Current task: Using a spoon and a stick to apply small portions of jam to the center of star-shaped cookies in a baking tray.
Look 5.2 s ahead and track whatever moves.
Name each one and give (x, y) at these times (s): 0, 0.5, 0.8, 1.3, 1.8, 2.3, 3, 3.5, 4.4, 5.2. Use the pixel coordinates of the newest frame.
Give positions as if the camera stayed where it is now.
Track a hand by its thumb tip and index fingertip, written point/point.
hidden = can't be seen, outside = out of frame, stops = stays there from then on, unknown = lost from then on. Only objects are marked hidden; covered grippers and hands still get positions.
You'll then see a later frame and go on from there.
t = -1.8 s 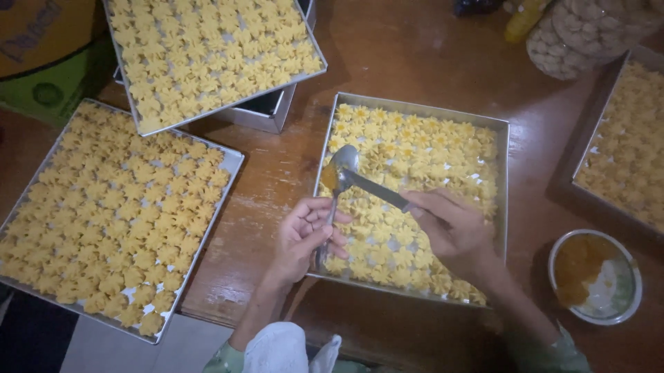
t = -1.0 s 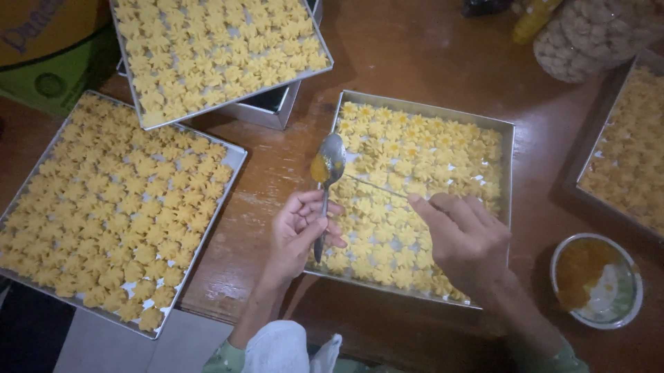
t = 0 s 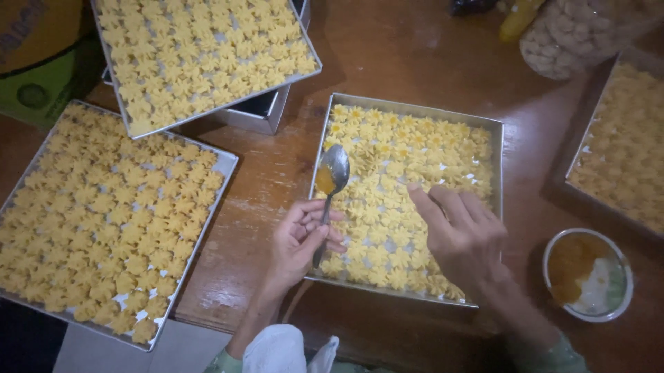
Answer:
metal spoon: (329, 200) (319, 200) (319, 200) (317, 201) (319, 202) (319, 203) (333, 205) (338, 204) (337, 204) (341, 211)
small knife: (398, 182) (405, 144) (402, 144) (395, 142) (396, 144) (399, 142) (401, 204) (395, 215) (395, 207) (405, 202)
left hand: (325, 225)/(327, 203) (317, 225)/(319, 204) (317, 225)/(319, 204) (316, 226)/(319, 205) (317, 227)/(319, 206) (318, 226)/(321, 205) (330, 229)/(330, 207) (334, 228)/(337, 207) (333, 229)/(336, 205) (337, 235)/(341, 216)
right hand: (439, 199)/(414, 186) (447, 163)/(417, 145) (444, 159)/(413, 145) (429, 151)/(403, 139) (428, 151)/(402, 141) (431, 149)/(402, 137) (440, 214)/(420, 204) (433, 230)/(407, 217) (441, 229)/(415, 214) (426, 215)/(420, 198)

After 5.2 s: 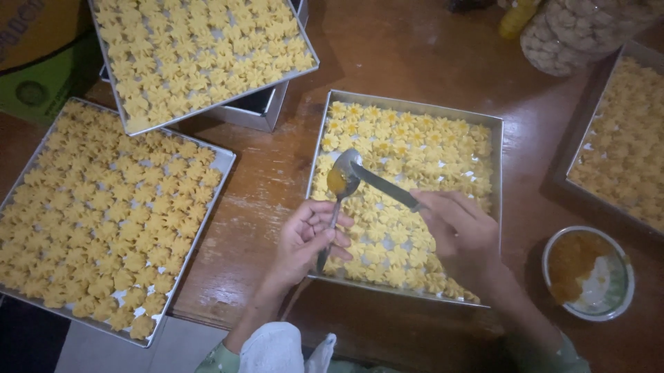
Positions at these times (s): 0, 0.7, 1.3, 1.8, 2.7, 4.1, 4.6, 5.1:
metal spoon: (337, 205) (326, 201) (329, 202) (330, 202) (343, 209) (322, 203) (323, 203) (336, 200)
small knife: (400, 196) (401, 189) (401, 188) (400, 190) (411, 176) (406, 138) (408, 141) (426, 163)
left hand: (334, 230)/(338, 210) (323, 226)/(325, 204) (326, 227)/(328, 206) (326, 224)/(330, 204) (336, 233)/(341, 216) (318, 228)/(322, 207) (319, 227)/(323, 205) (333, 224)/(335, 201)
right hand: (422, 208)/(416, 191) (434, 196)/(421, 189) (441, 203)/(421, 193) (443, 209)/(420, 198) (446, 192)/(427, 180) (438, 158)/(414, 139) (441, 169)/(419, 138) (469, 187)/(447, 167)

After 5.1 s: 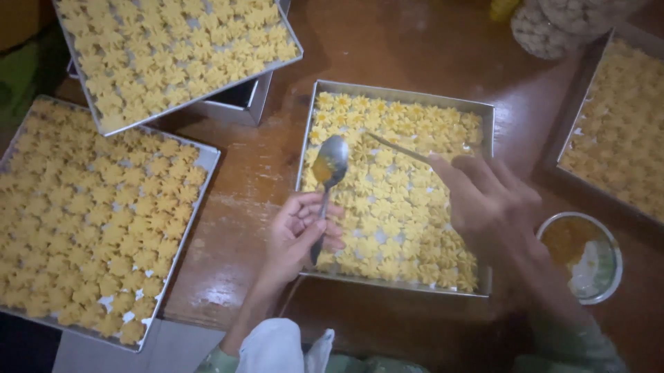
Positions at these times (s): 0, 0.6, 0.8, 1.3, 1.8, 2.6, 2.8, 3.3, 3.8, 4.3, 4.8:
metal spoon: (326, 195) (341, 188) (344, 190) (345, 192) (345, 192) (346, 192) (345, 192) (348, 193) (348, 195) (336, 197) (334, 197)
small knife: (416, 155) (420, 198) (411, 197) (410, 195) (413, 189) (416, 185) (418, 184) (419, 183) (426, 174) (430, 143) (416, 133)
left hand: (323, 220)/(325, 197) (338, 212)/(341, 194) (341, 216)/(343, 193) (342, 216)/(344, 195) (343, 217)/(345, 195) (343, 218)/(346, 196) (342, 218)/(345, 196) (345, 219)/(347, 197) (345, 220)/(346, 196) (334, 221)/(337, 198) (332, 222)/(334, 200)
right hand: (461, 179)/(438, 159) (462, 215)/(439, 199) (454, 211)/(430, 199) (456, 212)/(429, 200) (458, 204)/(433, 193) (462, 209)/(435, 192) (467, 209)/(438, 190) (458, 203)/(437, 188) (461, 193)/(443, 180) (467, 158)/(447, 145) (453, 153)/(427, 136)

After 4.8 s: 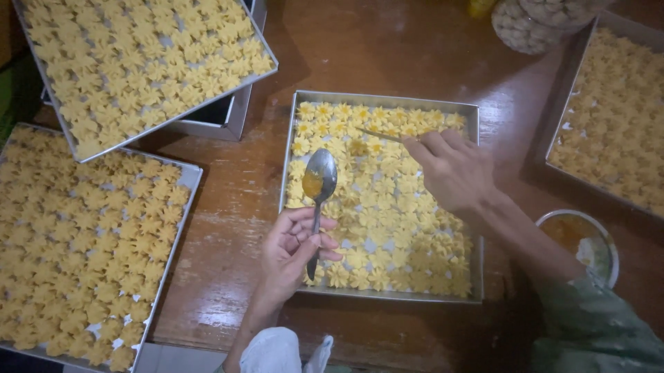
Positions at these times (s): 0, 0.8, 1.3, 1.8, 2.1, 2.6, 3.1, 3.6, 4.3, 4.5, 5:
small knife: (397, 139) (394, 137) (399, 138) (404, 178) (383, 207) (379, 199) (381, 199) (393, 183) (383, 197) (387, 196) (381, 199)
right hand: (436, 157)/(408, 142) (429, 154)/(402, 136) (429, 159)/(407, 138) (443, 185)/(424, 177) (428, 222)/(404, 208) (420, 213)/(402, 203) (425, 216)/(398, 206) (433, 194)/(416, 183) (414, 207)/(397, 192) (422, 199)/(405, 195) (412, 207)/(400, 204)

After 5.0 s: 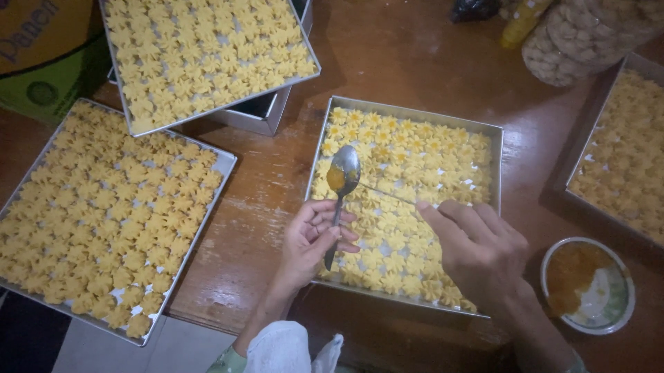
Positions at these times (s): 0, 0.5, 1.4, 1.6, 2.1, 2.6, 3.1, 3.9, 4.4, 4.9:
metal spoon: (339, 202) (341, 203) (311, 200) (310, 200) (313, 201) stops
small knife: (406, 200) (410, 192) (399, 162) (390, 159) (386, 159) (385, 158) (381, 148) (371, 142) (370, 142) (400, 152)
left hand: (336, 226)/(338, 204) (338, 228)/(341, 208) (312, 223)/(313, 203) (311, 225)/(311, 202) (315, 226)/(314, 206) stops
right hand: (435, 211)/(424, 206) (448, 212)/(429, 201) (443, 179)/(414, 164) (425, 172)/(397, 159) (417, 170)/(393, 159) (416, 167)/(393, 156) (409, 159)/(390, 144) (406, 149)/(387, 143) (399, 152)/(382, 143) (443, 173)/(414, 155)

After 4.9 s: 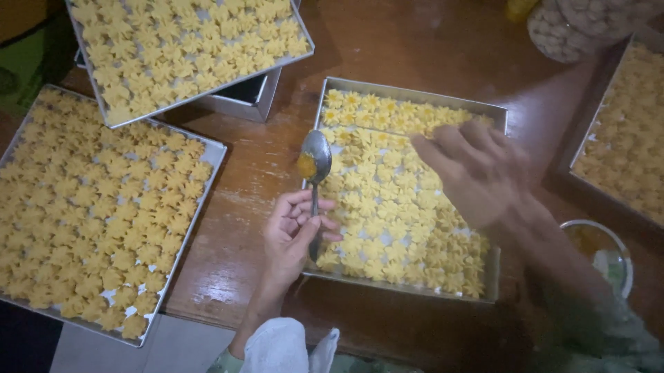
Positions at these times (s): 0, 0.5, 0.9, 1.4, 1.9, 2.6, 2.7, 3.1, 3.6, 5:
metal spoon: (314, 191) (329, 196) (332, 196) (331, 195) (333, 196) (333, 197) (333, 197) (334, 196) (335, 197) (344, 203)
small knife: (403, 136) (414, 192) (396, 203) (399, 199) (399, 198) (402, 189) (403, 190) (401, 188) (405, 189) (417, 169)
left hand: (317, 216)/(315, 193) (328, 221)/(328, 199) (329, 220)/(330, 198) (330, 218)/(331, 198) (332, 219)/(333, 199) (331, 222)/(333, 200) (331, 222)/(334, 200) (330, 223)/(333, 201) (332, 222)/(335, 200) (338, 228)/(343, 209)
right hand: (448, 158)/(417, 140) (456, 207)/(432, 195) (451, 219)/(416, 205) (445, 212)/(419, 205) (443, 215)/(419, 205) (440, 208)/(422, 196) (442, 205)/(424, 196) (443, 208)/(423, 194) (443, 207)/(425, 194) (447, 197)/(435, 178)

